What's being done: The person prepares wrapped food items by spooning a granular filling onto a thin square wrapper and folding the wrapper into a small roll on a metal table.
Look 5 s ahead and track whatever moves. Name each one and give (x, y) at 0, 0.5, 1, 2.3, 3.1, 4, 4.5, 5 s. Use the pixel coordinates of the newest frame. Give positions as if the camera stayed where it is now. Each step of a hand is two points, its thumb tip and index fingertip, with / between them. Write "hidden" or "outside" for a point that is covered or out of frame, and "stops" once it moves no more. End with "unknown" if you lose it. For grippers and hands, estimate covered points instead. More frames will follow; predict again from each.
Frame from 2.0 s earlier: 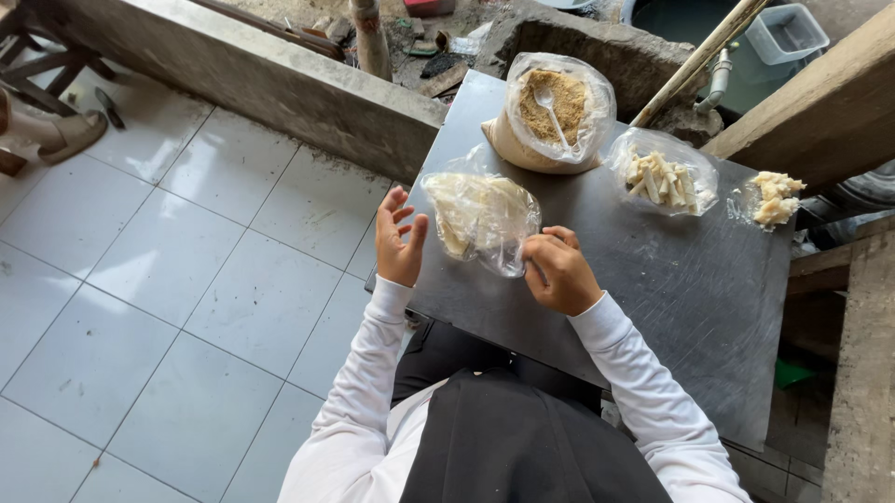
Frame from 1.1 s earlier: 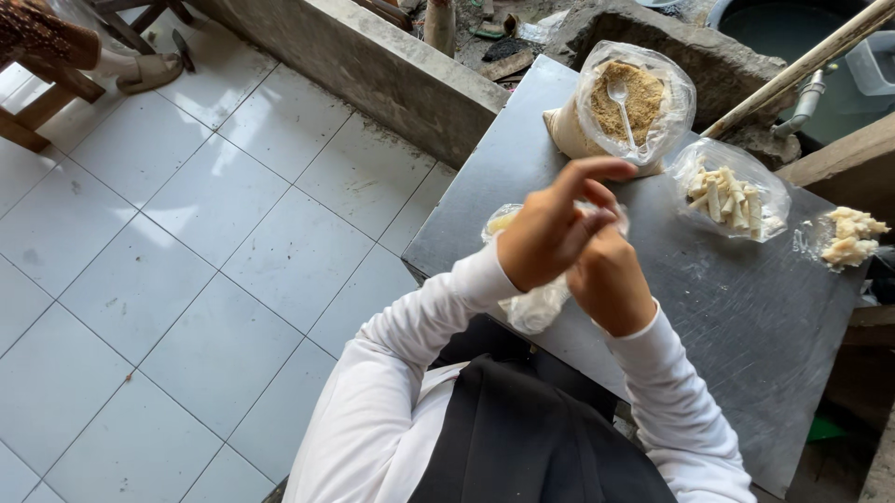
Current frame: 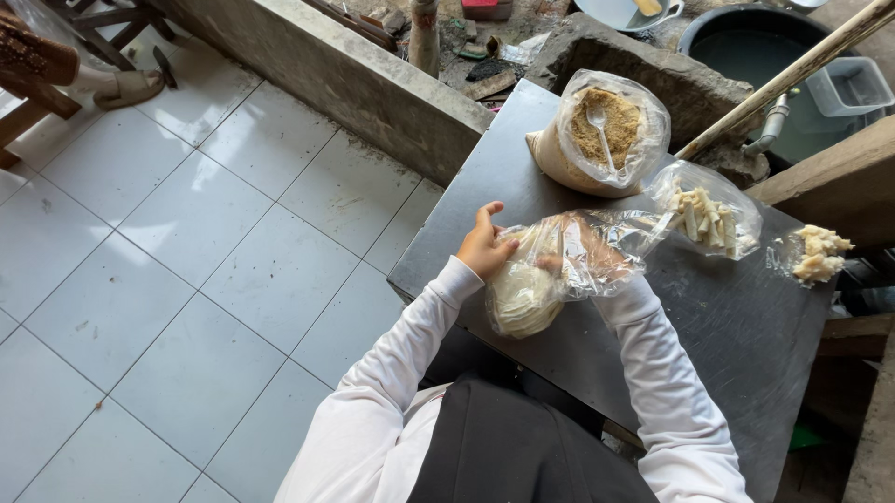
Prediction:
clear plastic bag of wrappers: (545, 274) (534, 272) (529, 256) (519, 220) (509, 221) stops
large stack of triangular wrappers: hidden (529, 248) (531, 230) (562, 264) (567, 262) (565, 247) (546, 256) (545, 250)
left hand: (516, 240)/(498, 204) (501, 215)/(492, 194) (516, 181)/(510, 158) (488, 258)/(510, 245) (533, 286)/(544, 232) (540, 285)/(530, 229) (534, 303)/(516, 232) (533, 282)/(516, 227)
right hand: (540, 274)/(541, 234) (543, 265)/(548, 221) (553, 247)/(553, 222) (566, 271)/(611, 243) (596, 250)/(598, 251) (563, 261)/(570, 245) (563, 261)/(578, 254) (549, 264)/(544, 253)

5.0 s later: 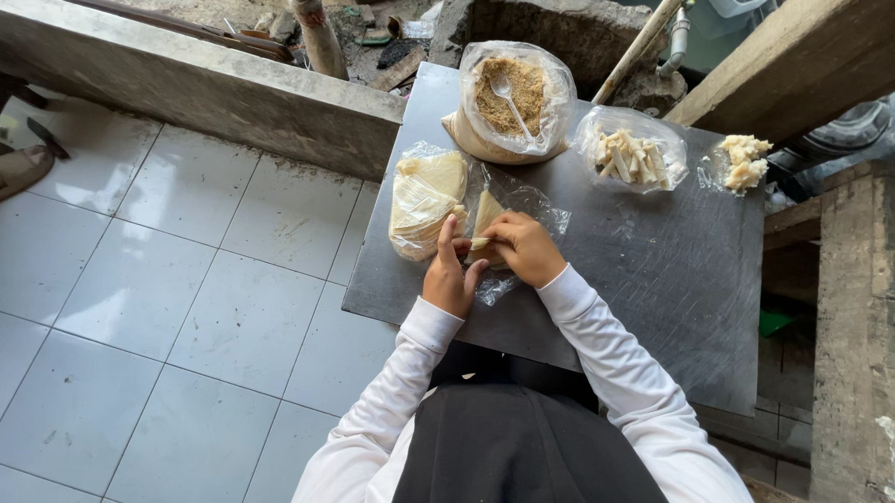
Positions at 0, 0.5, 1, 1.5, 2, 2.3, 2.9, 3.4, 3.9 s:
small stack of triangular wrappers: hidden (575, 211) (568, 257) (583, 251) (583, 291) (576, 280) (546, 267) (562, 266) (585, 259)
thin triangular wrapper: hidden hidden hidden hidden hidden (648, 240) (631, 222) (634, 220) (640, 225)
left hand: (483, 262)/(448, 216) (458, 247)/(440, 202) (536, 257)/(564, 257) (526, 224)/(595, 244) (580, 290)/(595, 281) (571, 282)/(580, 271) (534, 272)/(546, 257) (549, 266)/(562, 257) (535, 241)/(594, 253)
right hand: (493, 241)/(484, 232) (604, 202)/(591, 191) (577, 280)/(579, 273) (575, 285)/(581, 260) (592, 300)/(593, 295) (664, 236)/(664, 233) (620, 238)/(616, 232) (618, 236)/(618, 226) (587, 285)/(587, 272)

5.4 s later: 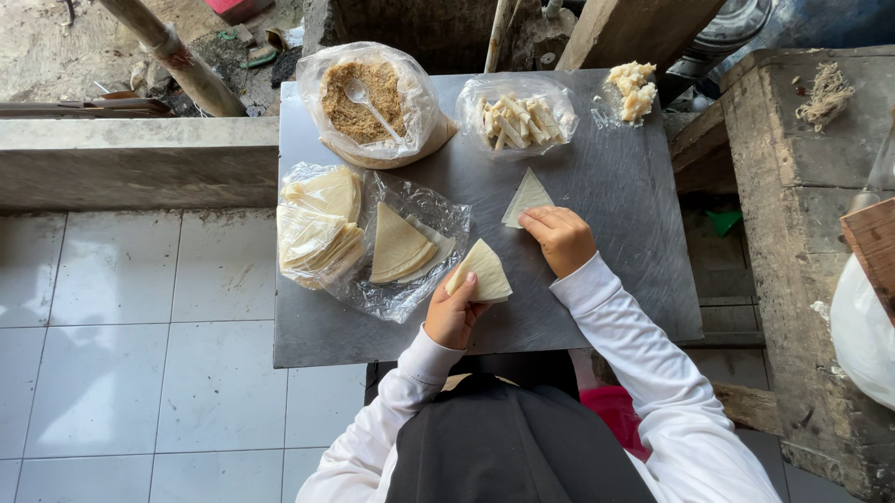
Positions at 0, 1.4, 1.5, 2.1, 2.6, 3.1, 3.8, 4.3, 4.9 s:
small stack of triangular wrappers: (482, 272) (495, 260) (494, 258) (495, 260) (486, 264) (484, 267) (486, 266) (490, 262) (493, 254)
thin triangular wrapper: hidden hidden hidden hidden (556, 184) (528, 207) stops
left hand: (469, 275)/(478, 260) (467, 252)/(495, 248) (455, 248)/(497, 247) (496, 268)/(502, 244) (471, 265)/(482, 253) (467, 267)/(476, 253) (469, 267)/(480, 251) (474, 262)/(486, 246) (442, 249)/(502, 238)
right hand: (531, 224)/(524, 216) (524, 231)/(522, 215) (525, 230)/(527, 208) (509, 267)/(507, 262) (559, 195)/(559, 184) (532, 226)/(526, 220) (531, 231)/(524, 224) (524, 237)/(523, 224) (497, 279)/(491, 264)

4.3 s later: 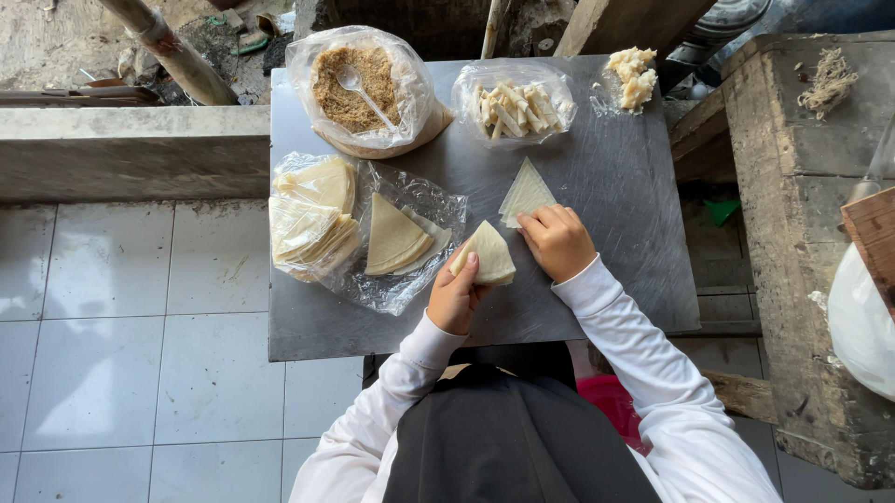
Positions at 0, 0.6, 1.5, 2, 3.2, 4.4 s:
small stack of triangular wrappers: (487, 254) (489, 247) (492, 253) (507, 268) (505, 257) (501, 254)
torn thin wrapper: hidden hidden hidden (526, 232) (535, 214) (630, 173)
left hand: (470, 255)/(482, 239) (437, 242)/(498, 230) (507, 275)/(498, 234) (510, 281)/(511, 245) (478, 250)/(496, 233) (454, 250)/(501, 235)
right hand: (520, 229)/(519, 216) (493, 272)/(487, 257) (504, 262)/(496, 255) (539, 220)/(526, 220) (555, 226)/(560, 207) (508, 270)/(503, 262)

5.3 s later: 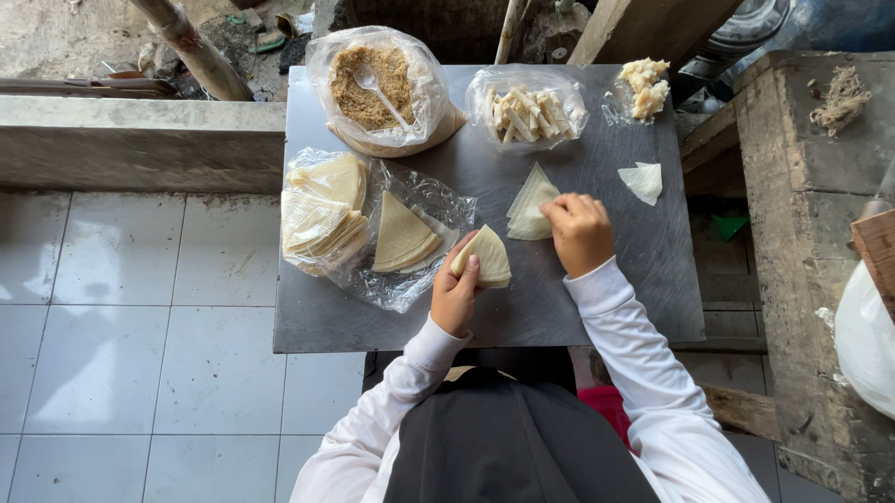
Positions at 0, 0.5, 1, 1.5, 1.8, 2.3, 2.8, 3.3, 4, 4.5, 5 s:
small stack of triangular wrappers: (485, 257) (488, 255) (490, 254) (497, 249) (498, 250) (492, 258) (490, 258) (494, 257) (503, 253) (508, 258) (489, 255)
left hand: (473, 256)/(477, 233) (477, 257)/(482, 233) (480, 255)/(486, 232) (454, 248)/(497, 232) (486, 261)/(499, 235) (480, 259)/(484, 236) (477, 260)/(481, 237) (476, 257)/(485, 234) (463, 250)/(499, 236) (513, 273)/(514, 244) (482, 260)/(483, 234)
right hand: (547, 211)/(543, 205) (542, 231)/(534, 223) (529, 239)/(531, 229) (500, 279)/(497, 257) (507, 272)/(502, 263) (562, 208)/(552, 205) (541, 236)/(533, 235) (533, 246)/(528, 238) (507, 274)/(506, 261) (518, 268)/(520, 265) (567, 210)/(561, 198)

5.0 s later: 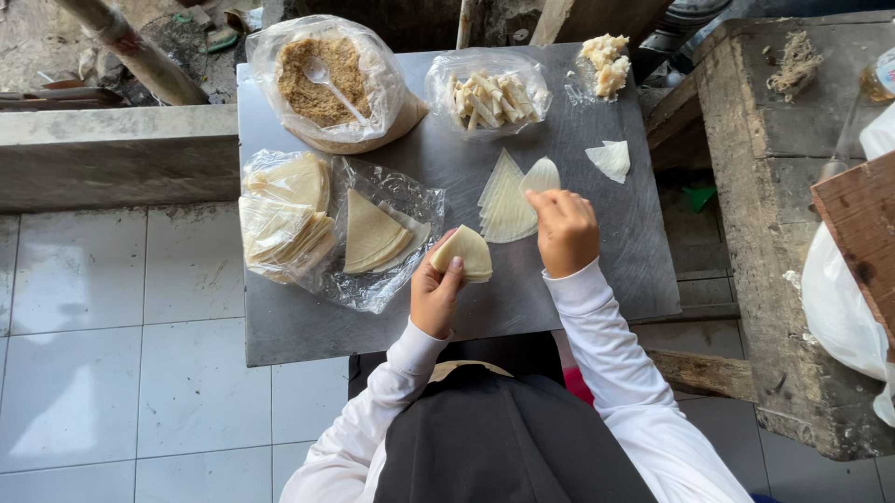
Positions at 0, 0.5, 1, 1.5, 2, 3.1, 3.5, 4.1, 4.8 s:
small stack of triangular wrappers: (464, 254) (469, 256) (471, 254) (481, 256) (482, 262) (472, 266) (472, 266) (472, 265) (477, 260)
thin triangular wrapper: (540, 179) (511, 217) (510, 215) (510, 219) (510, 219) hidden hidden hidden hidden
left hand: (458, 261)/(457, 233) (463, 260)/(462, 234) (456, 256)/(463, 232) (457, 261)/(482, 240) (491, 274)/(490, 244) (468, 267)/(469, 242) (467, 267)/(468, 241) (467, 268)/(467, 242) (439, 258)/(468, 240)
right hand: (538, 204)/(531, 193) (514, 244)/(505, 234) (499, 255)/(501, 239) (487, 269)/(481, 258) (497, 272)/(494, 266) (518, 245)/(509, 236) (510, 257)/(503, 243) (501, 256)/(505, 248) (507, 254)/(508, 240)

